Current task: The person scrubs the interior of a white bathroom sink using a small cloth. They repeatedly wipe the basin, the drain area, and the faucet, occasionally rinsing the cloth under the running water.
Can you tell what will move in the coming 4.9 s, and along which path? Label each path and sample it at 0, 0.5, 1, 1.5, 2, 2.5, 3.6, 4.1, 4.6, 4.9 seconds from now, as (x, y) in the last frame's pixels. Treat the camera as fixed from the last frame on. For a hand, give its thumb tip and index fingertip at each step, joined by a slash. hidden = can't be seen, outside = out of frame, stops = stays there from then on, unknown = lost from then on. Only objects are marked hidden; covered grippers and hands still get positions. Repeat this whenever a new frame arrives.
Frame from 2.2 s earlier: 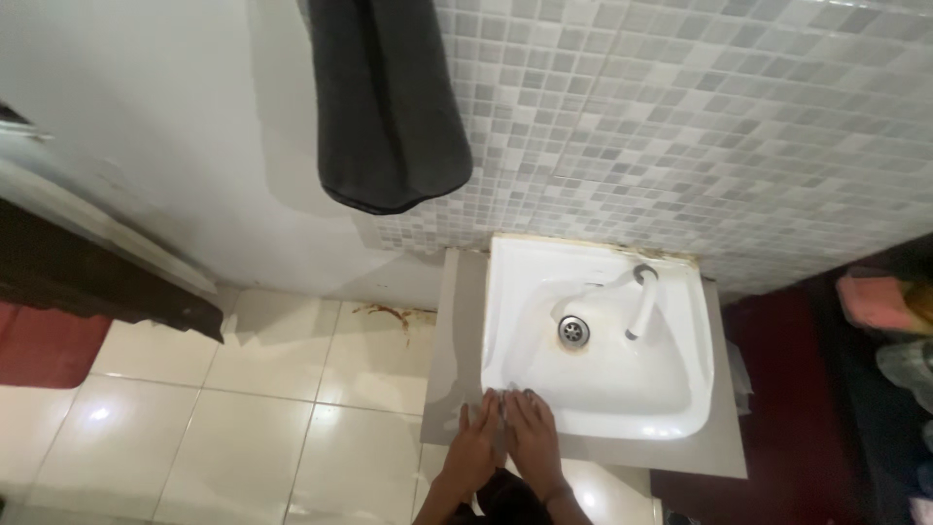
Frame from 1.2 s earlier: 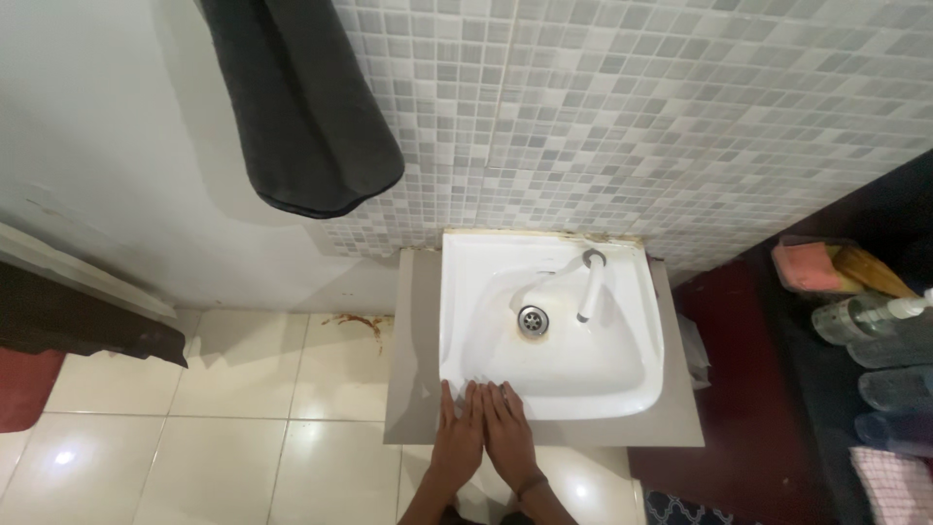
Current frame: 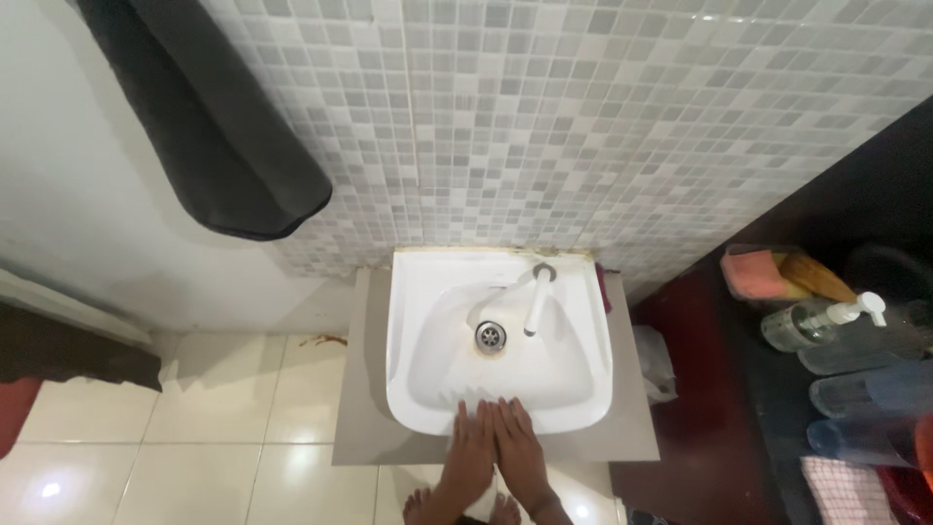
small dark grey cloth: hidden hidden hidden hidden hidden (595, 406) (582, 375) (526, 379) (535, 376) (561, 378)
left hand: (485, 447)/(488, 406) (502, 441)/(511, 399) (517, 440)/(524, 399) (537, 442)/(544, 401) (570, 436)/(573, 394) (585, 421)/(587, 377) (536, 358)/(527, 349) (477, 405)/(463, 385) (474, 406)/(464, 386) (489, 400)/(469, 381)
right hand: (502, 435)/(494, 403) (527, 432)/(519, 399) (545, 429)/(536, 397) (567, 429)/(557, 397) (593, 425)/(585, 390) (606, 408)/(597, 374) (594, 382)/(581, 368) (529, 380)/(531, 380) (537, 377)/(534, 377) (561, 389)/(549, 380)

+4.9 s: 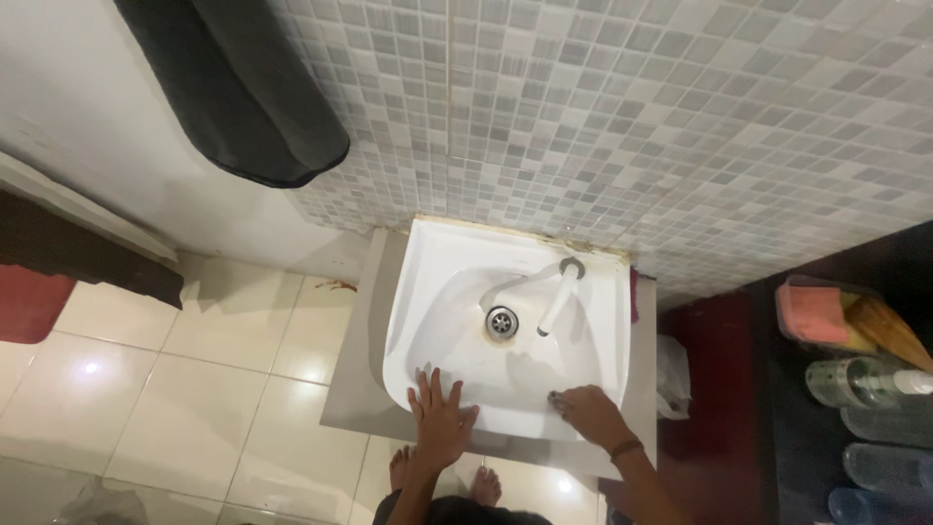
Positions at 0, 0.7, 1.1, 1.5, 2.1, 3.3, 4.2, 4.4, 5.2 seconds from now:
small dark grey cloth: (555, 400) (537, 386) (546, 394) (519, 397) (506, 396) (485, 392) (518, 383) (440, 373) (428, 375)
left hand: (474, 409)/(457, 384) (479, 408)/(456, 377) (482, 409)/(457, 378) (483, 409)/(456, 376) (484, 408)/(455, 375) (483, 412)/(454, 373) (449, 420)/(415, 353) (449, 417)/(411, 350) (434, 420)/(400, 335)
right hand: (553, 411)/(542, 399) (537, 394)/(530, 388) (541, 402)/(537, 396) (532, 400)/(520, 395) (508, 399)/(512, 404) (496, 401)/(485, 393) (514, 388)/(513, 382) (445, 381)/(442, 376) (433, 386)/(429, 373)

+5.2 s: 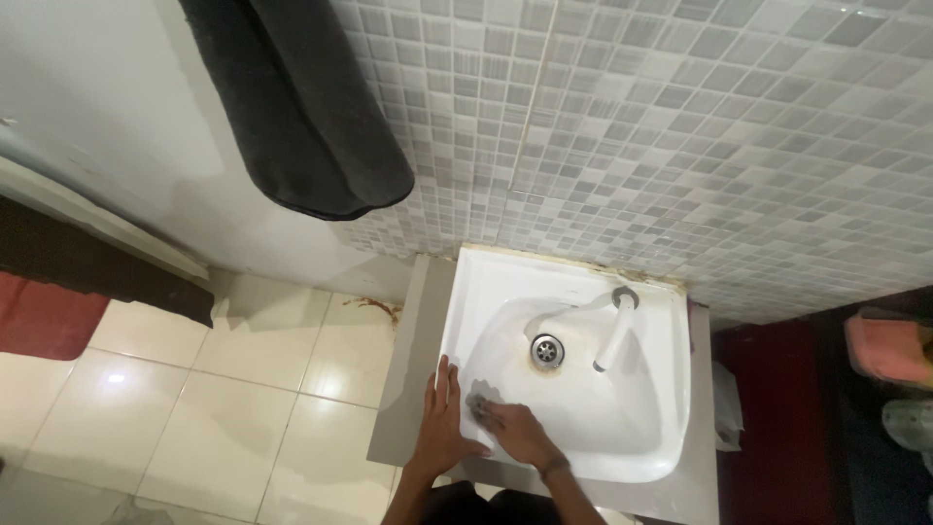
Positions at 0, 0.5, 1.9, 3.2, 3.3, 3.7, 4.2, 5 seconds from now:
small dark grey cloth: (478, 407) (485, 408) (484, 344) (478, 398) (478, 393) (491, 389) (538, 412) (470, 410)
right hand: (484, 419)/(478, 404) (485, 414)/(480, 407) (477, 345)/(479, 356) (483, 412)/(476, 399) (483, 409)/(480, 394) (497, 411)/(494, 398) (535, 416)/(531, 411) (477, 429)/(475, 414)

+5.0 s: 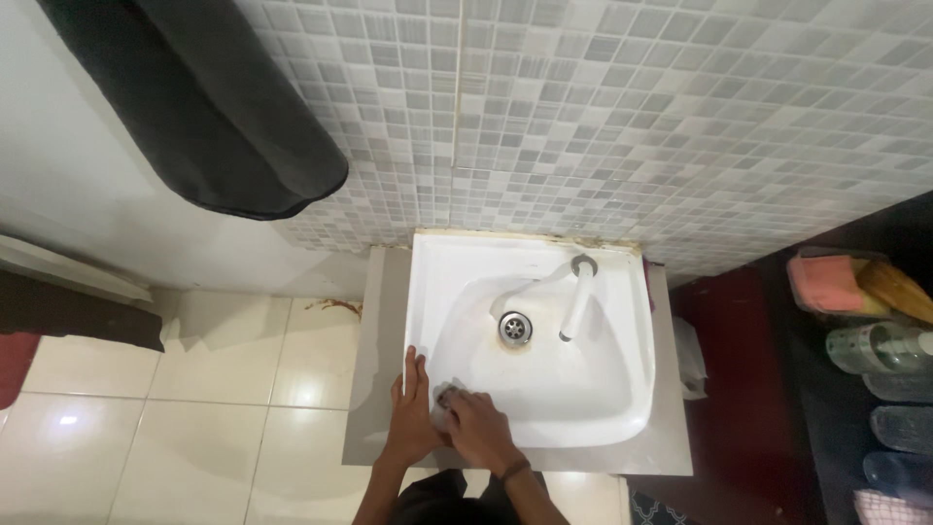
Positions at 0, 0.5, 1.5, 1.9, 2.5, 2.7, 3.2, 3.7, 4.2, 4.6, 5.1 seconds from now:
small dark grey cloth: (448, 398) (542, 396) (478, 396) (539, 364) (546, 363) (469, 364) (527, 361) (548, 384) (475, 359) (481, 327) (474, 326)
left hand: (464, 432)/(418, 354) (463, 448)/(418, 357) (470, 445)/(445, 359) (480, 449)/(469, 375) (480, 448)/(453, 366) (482, 447)/(453, 363) (469, 441)/(440, 352) (472, 412)/(435, 333) stops
right hand: (457, 416)/(454, 401) (542, 407)/(535, 399) (480, 403)/(475, 406) (539, 376)/(538, 372) (541, 383)/(539, 371) (469, 388)/(464, 367) (515, 382)/(518, 363) (532, 397)/(536, 389) (470, 376)/(475, 364) (456, 347)/(486, 324) (457, 352)/(467, 332)

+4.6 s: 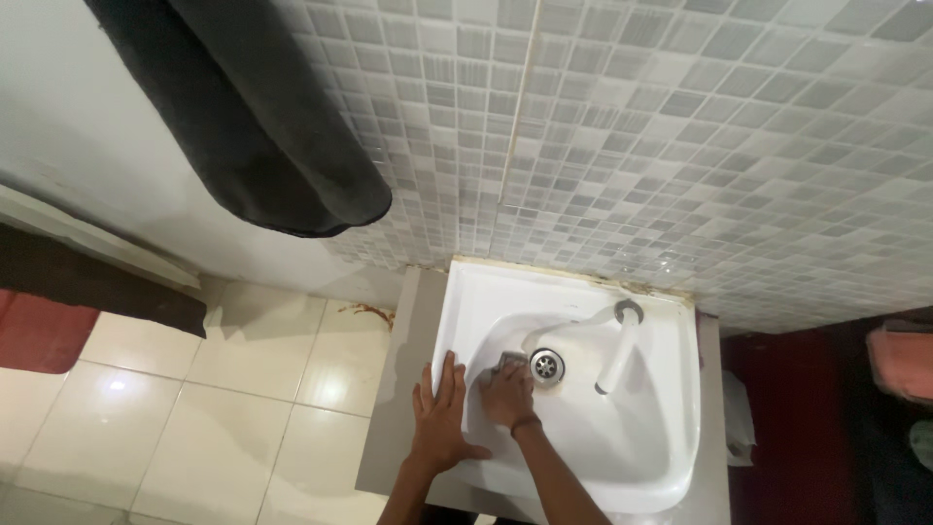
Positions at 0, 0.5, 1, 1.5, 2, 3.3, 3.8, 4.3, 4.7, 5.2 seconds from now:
small dark grey cloth: (509, 365) (503, 363) (497, 382) (493, 390) (487, 387) (478, 397) (478, 405) (479, 401) (500, 373) (493, 375)
left hand: (488, 459)/(456, 366) (490, 458)/(457, 366) (494, 458)/(460, 366) (501, 448)/(461, 363) (499, 442)/(460, 364) (490, 436)/(461, 360) (480, 478)/(465, 368) stops
right hand: (480, 383)/(515, 362) (481, 389)/(494, 368) (482, 406)/(501, 376) (482, 410)/(491, 391) (483, 405)/(487, 388) (469, 415)/(472, 389) (473, 419)/(471, 388) (469, 429)/(479, 388) (493, 399)/(500, 371) (491, 384)/(491, 385)

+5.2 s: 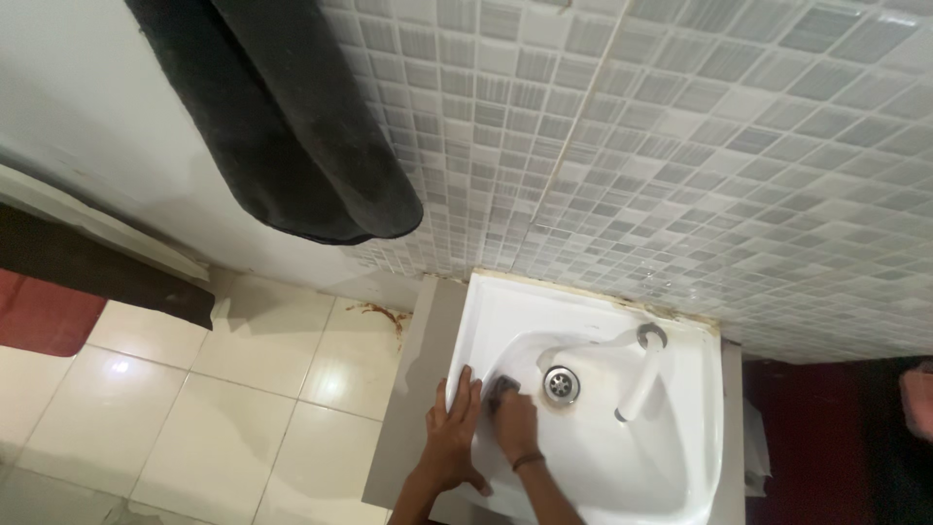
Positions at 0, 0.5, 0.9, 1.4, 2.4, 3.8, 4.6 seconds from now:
small dark grey cloth: (501, 389) (503, 391) (498, 403) (503, 405) (505, 394) (484, 463) (662, 481)
left hand: (488, 496)/(475, 382) (488, 495)/(475, 382) (488, 497)/(475, 384) (486, 497)/(474, 384) (482, 497)/(472, 383) (459, 493)/(470, 382) (658, 486)/(655, 474)
right hand: (500, 399)/(499, 399) (504, 383)/(510, 371) (500, 409)/(501, 406) (508, 415)/(507, 410) (505, 391)/(503, 393) (495, 481)/(483, 459) outside

